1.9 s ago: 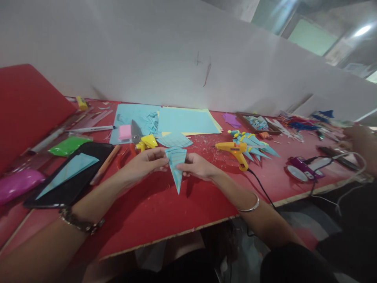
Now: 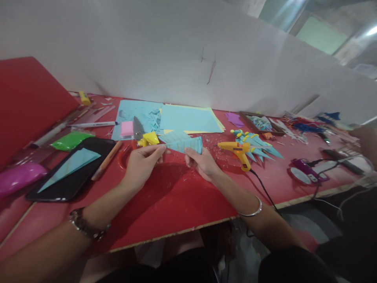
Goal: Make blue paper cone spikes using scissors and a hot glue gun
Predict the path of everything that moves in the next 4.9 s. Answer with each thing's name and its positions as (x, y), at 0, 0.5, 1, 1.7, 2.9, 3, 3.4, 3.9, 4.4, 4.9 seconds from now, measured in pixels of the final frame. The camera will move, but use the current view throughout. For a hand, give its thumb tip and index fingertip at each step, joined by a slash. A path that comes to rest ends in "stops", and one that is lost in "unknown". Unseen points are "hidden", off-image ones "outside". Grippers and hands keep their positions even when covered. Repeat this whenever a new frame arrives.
folded blue paper cone: (187, 145) (186, 146) (186, 147) (181, 152) (177, 153) (177, 152) (175, 152) stops
left hand: (166, 147)/(169, 153) (163, 146)/(167, 153) (162, 147)/(164, 156) (171, 152)/(163, 167) (167, 147)/(160, 162) (165, 146)/(162, 159) (161, 144)/(157, 153) (159, 143)/(155, 148) (156, 142)/(150, 149) (155, 139)/(150, 147)
right hand: (184, 148)/(188, 160) (184, 148)/(188, 160) (182, 150)/(186, 160) (179, 155)/(183, 155) (184, 149)/(186, 156) (185, 148)/(186, 157) (183, 151)/(184, 159) (182, 151)/(182, 157) (180, 153)/(180, 160) (180, 154)/(180, 159)

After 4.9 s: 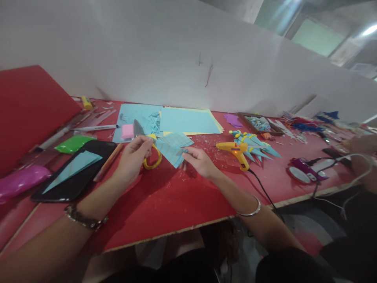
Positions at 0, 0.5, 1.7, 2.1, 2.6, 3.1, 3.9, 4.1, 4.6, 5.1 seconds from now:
folded blue paper cone: (172, 155) (172, 155) (171, 155) (171, 154) (169, 158) (171, 159) (171, 155) (165, 155) (130, 145) (128, 136)
red and yellow handled scissors: (139, 135) (139, 135) (139, 135) (139, 135) (139, 135) (139, 135) (139, 135) (139, 135) (155, 132) (169, 128)
left hand: (154, 141)/(149, 149) (151, 140)/(146, 149) (138, 131)/(140, 138) (143, 135)/(144, 134) (145, 136)/(155, 141) (173, 158)/(165, 168) (174, 159)/(170, 171) (166, 162)/(166, 170) (114, 151)/(138, 159) (95, 120)/(143, 143)
right hand: (179, 154)/(179, 160) (179, 154)/(179, 160) (179, 154)/(180, 161) (179, 155)/(181, 161) (180, 156)/(185, 161) (188, 144)/(183, 150) (185, 148)/(185, 161) (179, 146)/(179, 151) unknown

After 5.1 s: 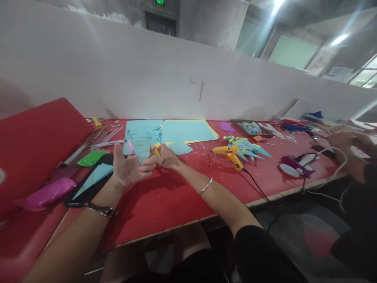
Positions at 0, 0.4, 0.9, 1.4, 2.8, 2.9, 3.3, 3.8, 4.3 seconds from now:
folded blue paper cone: (141, 147) (153, 154) (144, 149) (146, 149) (146, 141) stops
red and yellow handled scissors: (174, 141) (181, 136) (180, 138) (178, 140) (175, 149) stops
left hand: (119, 137)/(152, 152) (153, 143)/(164, 157) (149, 143)/(147, 150) (150, 145)/(147, 150) (148, 143)/(142, 144) (147, 143)/(142, 144) (148, 144)/(142, 144) (146, 143)/(140, 143) (142, 146)/(140, 142)

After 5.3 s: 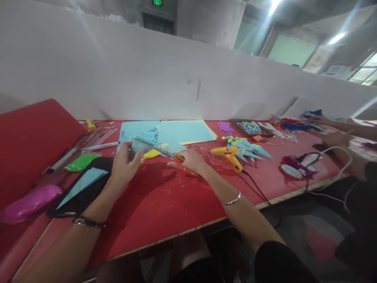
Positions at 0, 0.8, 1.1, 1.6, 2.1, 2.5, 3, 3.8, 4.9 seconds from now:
folded blue paper cone: hidden (125, 153) (132, 150) (113, 164) (90, 180) stops
fan-shaped blue paper piece: (172, 148) (172, 148) (172, 148) (172, 148) (172, 148) (172, 148) (172, 148) (169, 144) (159, 182)
red and yellow handled scissors: (169, 155) (167, 155) (169, 152) (170, 156) (172, 157) (172, 149) (175, 145) (179, 142) (176, 151)
small blue paper offcut: hidden (156, 162) (156, 162) (156, 162) (159, 159) (145, 145) (146, 136) hidden hidden
right hand: (166, 165)/(180, 166) (165, 165)/(177, 165) (168, 160)/(179, 158) (170, 163)/(181, 161) (171, 162)/(180, 161) (169, 154)/(179, 156) (171, 149)/(179, 155) (176, 146)/(183, 154) (179, 157)/(183, 153)

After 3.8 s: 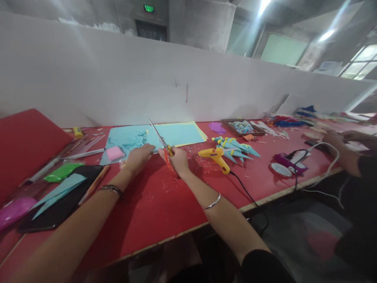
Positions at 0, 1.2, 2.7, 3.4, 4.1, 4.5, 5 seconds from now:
fan-shaped blue paper piece: (154, 149) (129, 192) (149, 208) (150, 207) stops
red and yellow handled scissors: (166, 147) (164, 156) stops
left hand: (153, 154)/(156, 152) (133, 213)/(118, 228) (148, 222)/(150, 222) unknown
right hand: (161, 151)/(169, 159) (166, 162)/(171, 157) (170, 216)/(175, 220) (174, 211)/(175, 214) (167, 214)/(172, 215) (169, 211)/(174, 215) (174, 211)/(175, 214)

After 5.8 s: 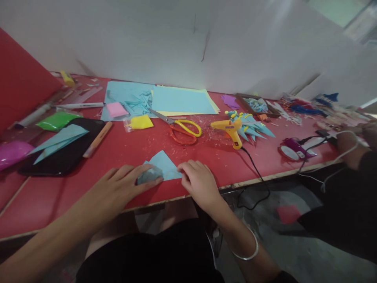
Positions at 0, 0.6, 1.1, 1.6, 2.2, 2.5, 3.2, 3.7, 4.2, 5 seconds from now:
fan-shaped blue paper piece: (161, 167) (160, 169) (160, 168) (161, 166) (169, 170) (165, 176) (158, 181) (156, 176) (157, 176) (161, 173)
left hand: (129, 189)/(158, 182) (104, 200)/(137, 185) (103, 199)/(136, 186) (152, 187)/(162, 177) (171, 192)/(167, 192) (151, 190)/(155, 196) (152, 198)/(150, 192) (148, 188)/(136, 197) (144, 190)/(129, 205) (124, 200)/(158, 191)
right hand: (185, 173)/(177, 172) (190, 186)/(172, 179) (197, 181)/(185, 174) (164, 206)/(166, 173) (170, 188)/(170, 188) (173, 184)/(164, 179) (164, 192)/(160, 188) (156, 183)/(162, 183) (157, 179)/(167, 180) (159, 175)/(165, 174)

